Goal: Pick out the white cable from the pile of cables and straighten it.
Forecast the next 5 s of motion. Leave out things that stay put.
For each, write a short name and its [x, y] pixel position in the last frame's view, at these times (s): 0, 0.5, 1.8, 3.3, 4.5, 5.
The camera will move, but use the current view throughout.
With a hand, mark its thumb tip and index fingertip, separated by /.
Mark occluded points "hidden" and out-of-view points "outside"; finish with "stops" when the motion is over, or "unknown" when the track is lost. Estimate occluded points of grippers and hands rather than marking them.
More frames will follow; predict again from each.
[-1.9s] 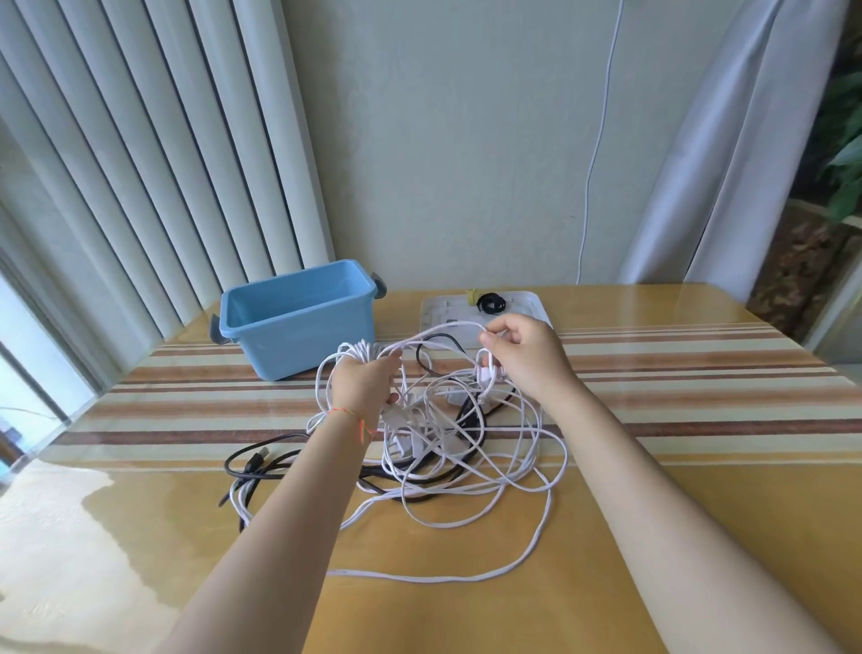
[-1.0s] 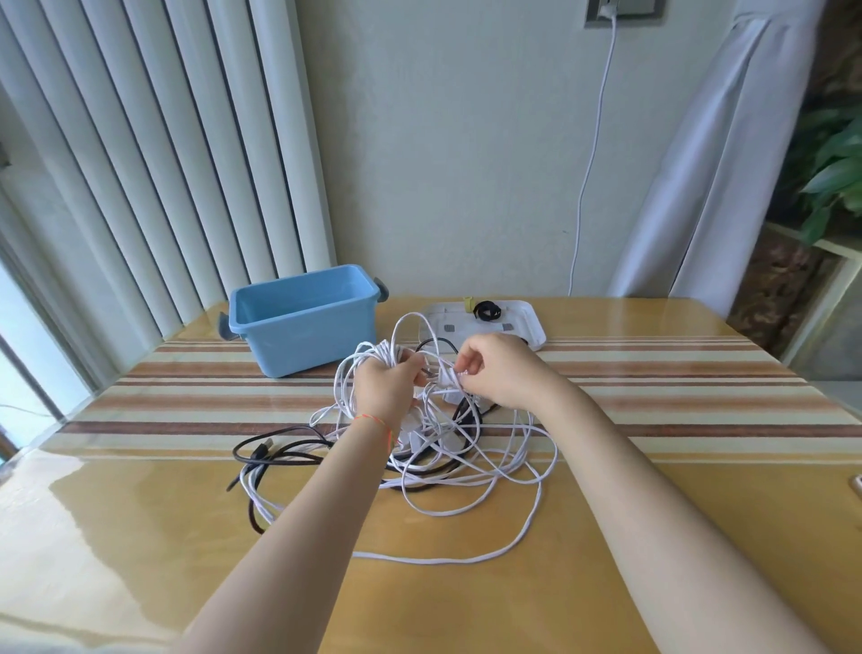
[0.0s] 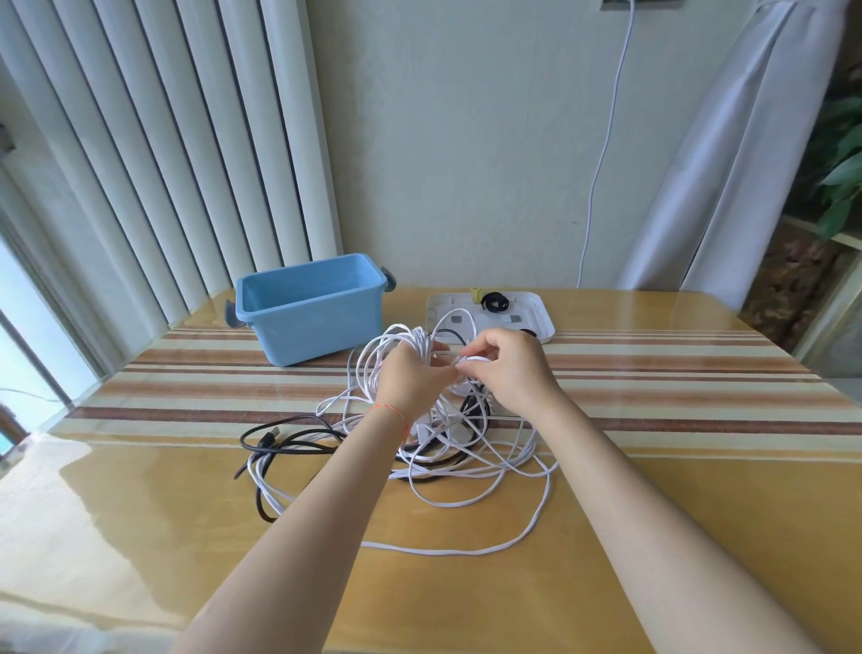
white cable: [397, 342] [403, 347] [382, 334] [412, 315] [364, 281] [310, 326]
left hand: [457, 369]/[446, 367] [455, 381]/[448, 386] [419, 342]/[393, 352] [462, 337]/[444, 361] [380, 265]/[393, 265] [357, 315]/[365, 317]
right hand: [456, 366]/[461, 359] [486, 335]/[489, 344] [445, 337]/[443, 343] [455, 363]/[477, 354] [445, 357]/[441, 353] [444, 396]/[451, 396]

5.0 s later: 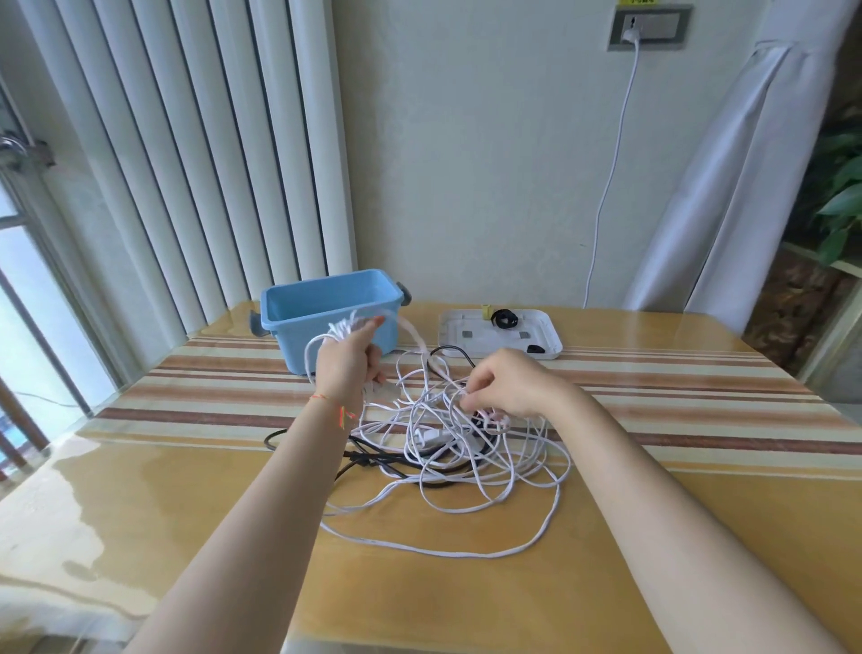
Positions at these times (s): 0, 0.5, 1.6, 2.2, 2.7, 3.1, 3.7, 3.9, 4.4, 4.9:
white cable: [337, 334] [413, 353] [435, 331] [419, 331] [378, 331] [326, 324] [385, 336] [398, 342] [427, 345] [443, 399]
left hand: [380, 326]/[387, 328] [453, 369]/[462, 375] [473, 341]/[476, 367] [464, 341]/[462, 366] [424, 330]/[436, 347] [374, 300]/[399, 314] [422, 322]/[414, 351] [434, 334]/[421, 358] [460, 364]/[432, 366] [454, 366]/[411, 379]
right hand: [461, 403]/[467, 404] [455, 372]/[468, 378] [506, 332]/[507, 332] [503, 339]/[496, 366] [498, 356]/[507, 382] [499, 402]/[516, 414] [527, 332]/[522, 354] [520, 333]/[508, 346] [475, 355]/[447, 343] [475, 348]/[475, 355]

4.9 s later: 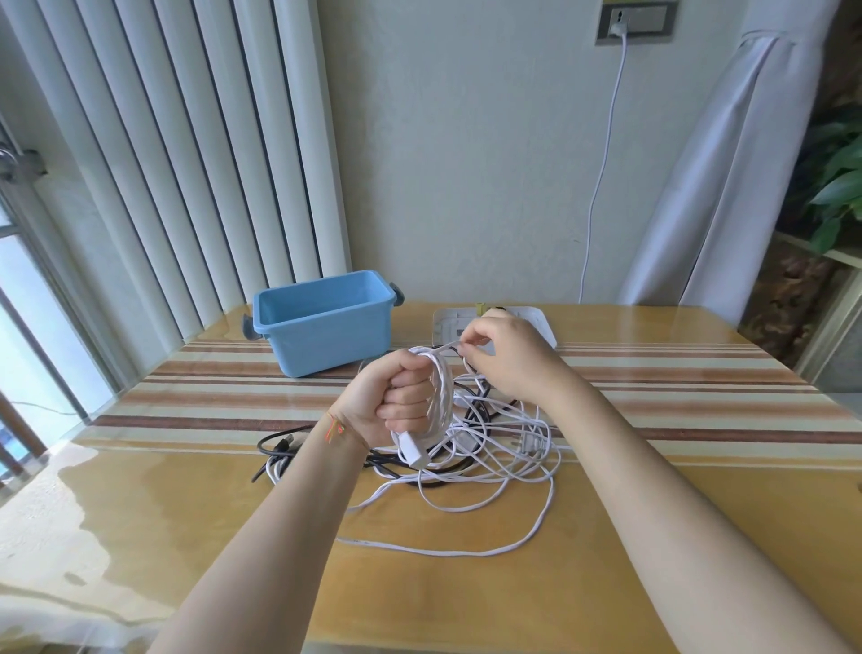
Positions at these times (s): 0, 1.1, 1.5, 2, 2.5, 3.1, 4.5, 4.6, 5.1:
white cable: [432, 398] [447, 384] [364, 366] [407, 372] [442, 391] [401, 374] [446, 394] [447, 387] [472, 323]
left hand: [442, 365]/[399, 379] [433, 331]/[399, 363] [347, 335]/[329, 364] [428, 348]/[428, 366] [437, 340]/[439, 371] [379, 340]/[357, 378] [441, 304]/[434, 369] [448, 303]/[444, 363] [467, 292]/[474, 289]
right hand: [465, 346]/[464, 353] [445, 345]/[458, 359] [503, 354]/[510, 354] [419, 380]/[418, 386] [429, 351]/[451, 352] [484, 332]/[482, 338] [417, 364]/[421, 359] [424, 347]/[436, 355] [472, 281]/[479, 313]

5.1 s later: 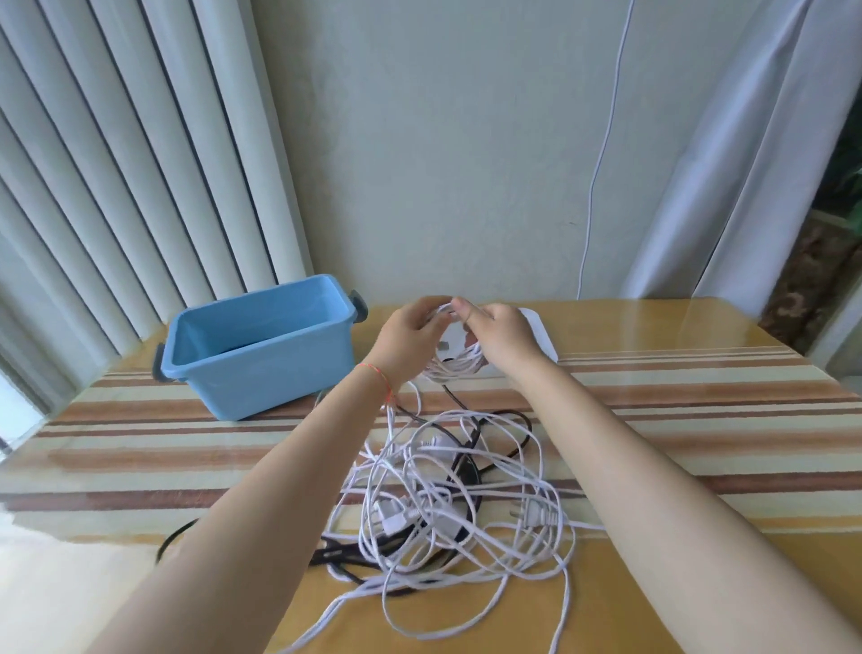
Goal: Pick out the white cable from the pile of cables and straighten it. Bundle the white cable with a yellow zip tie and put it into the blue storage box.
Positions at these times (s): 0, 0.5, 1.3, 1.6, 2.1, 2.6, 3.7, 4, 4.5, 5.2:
white cable: [454, 351] [434, 345] [438, 329] [464, 368] [460, 475] [453, 496] [456, 510] [464, 513] [463, 497] [460, 507]
yellow cable tie: [462, 324] [463, 312] [465, 278] [478, 302] [481, 434] [479, 467] [472, 466] [467, 462] [461, 444] [453, 465]
left hand: [446, 312]/[454, 305] [430, 320]/[435, 327] [432, 295]/[442, 297] [449, 321]/[470, 320] [439, 435]/[450, 419] [438, 439]/[455, 440] [461, 455]/[455, 456] [448, 453]/[450, 452] [441, 441]/[440, 443] [438, 440]/[442, 444]
right hand: [451, 296]/[461, 334] [467, 319]/[451, 313] [461, 288]/[466, 273] [480, 309]/[485, 300] [472, 433]/[469, 424] [485, 456]/[465, 457] [465, 467]/[483, 461] [453, 472]/[474, 471] [461, 463]/[458, 444] [452, 455]/[457, 445]

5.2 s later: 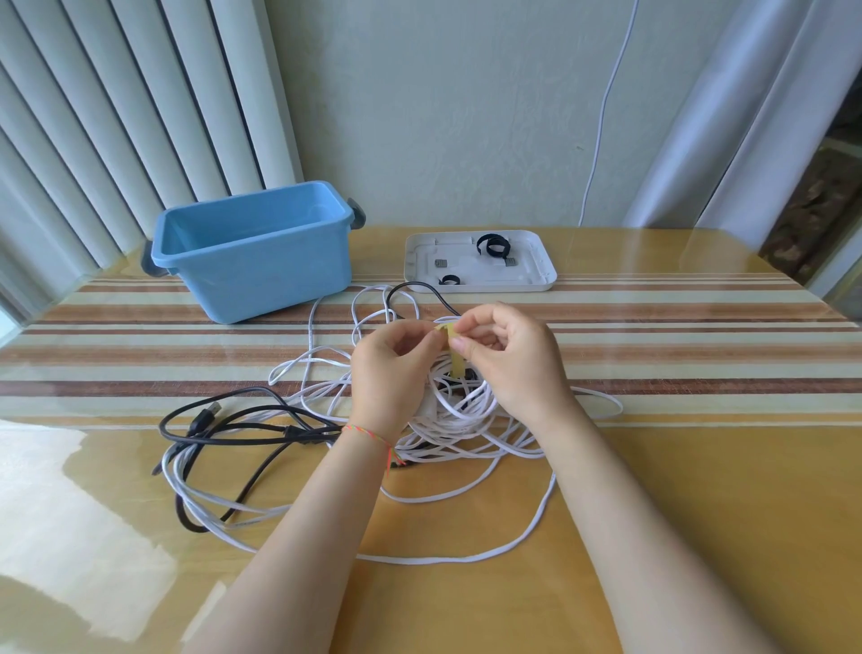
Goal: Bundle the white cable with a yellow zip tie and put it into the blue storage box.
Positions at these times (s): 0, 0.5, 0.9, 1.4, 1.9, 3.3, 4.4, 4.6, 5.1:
white cable: [458, 391] [459, 394] [464, 398] [464, 399] [466, 401] [483, 407] [482, 399] [481, 395] [488, 396]
yellow cable tie: [454, 347] [452, 341] [460, 343] [461, 345] [463, 358] [478, 327] [464, 319] [467, 321] [483, 335]
left hand: [437, 330]/[441, 334] [431, 325]/[439, 333] [439, 332]/[445, 331] [442, 337]/[451, 330] [461, 345]/[456, 343] [486, 361]/[477, 358] [462, 342]/[460, 348] [469, 338]/[455, 351] [477, 363]/[466, 355]
right hand: [452, 342]/[458, 328] [454, 337]/[452, 334] [461, 335]/[464, 332] [463, 331]/[461, 317] [466, 329]/[458, 326] [488, 295]/[483, 295] [458, 332]/[466, 326] [461, 330]/[469, 326] [474, 336]/[479, 327]

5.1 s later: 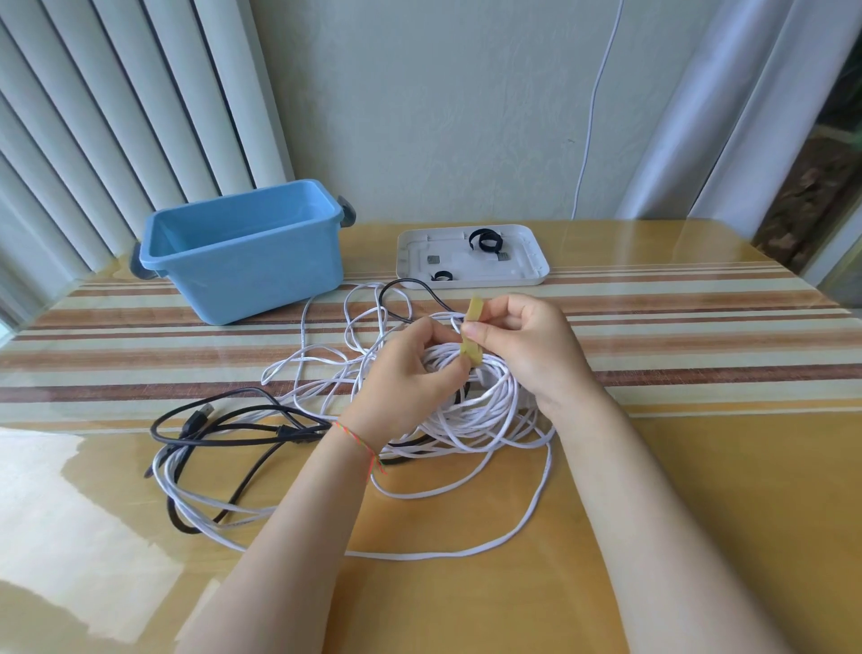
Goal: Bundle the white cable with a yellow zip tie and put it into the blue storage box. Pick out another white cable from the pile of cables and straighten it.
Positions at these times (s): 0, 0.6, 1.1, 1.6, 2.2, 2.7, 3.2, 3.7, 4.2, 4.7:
white cable: [478, 391] [473, 388] [452, 376] [442, 326] [316, 182] [275, 227] [294, 249] [305, 238] stops
yellow cable tie: [473, 330] [462, 345] [437, 339] [443, 293] [352, 154] hidden hidden hidden hidden hidden
blue storage box: [244, 252] [244, 252] [244, 252] [244, 252] [235, 242] [240, 260] [232, 253] [244, 253] [259, 264] [259, 264]
white cable: hidden hidden hidden hidden [421, 386] [421, 386] [421, 386] [421, 386] [435, 381] [434, 330]
left hand: [468, 358]/[457, 350] [454, 348]/[460, 339] [441, 344]/[444, 336] [433, 289]/[419, 270] [237, 250]/[232, 228] [231, 254]/[234, 276] [285, 252]/[241, 277] [293, 245]/[261, 266] [387, 346]/[400, 339] [370, 342]/[349, 347]
right hand: [464, 331]/[469, 322] [469, 315]/[480, 338] [448, 370]/[446, 351] [430, 295]/[425, 280] [337, 168]/[352, 194] [295, 211]/[307, 212] [300, 241]/[305, 221] [306, 194]/[309, 211] [400, 354]/[425, 363] [462, 203]/[452, 233]

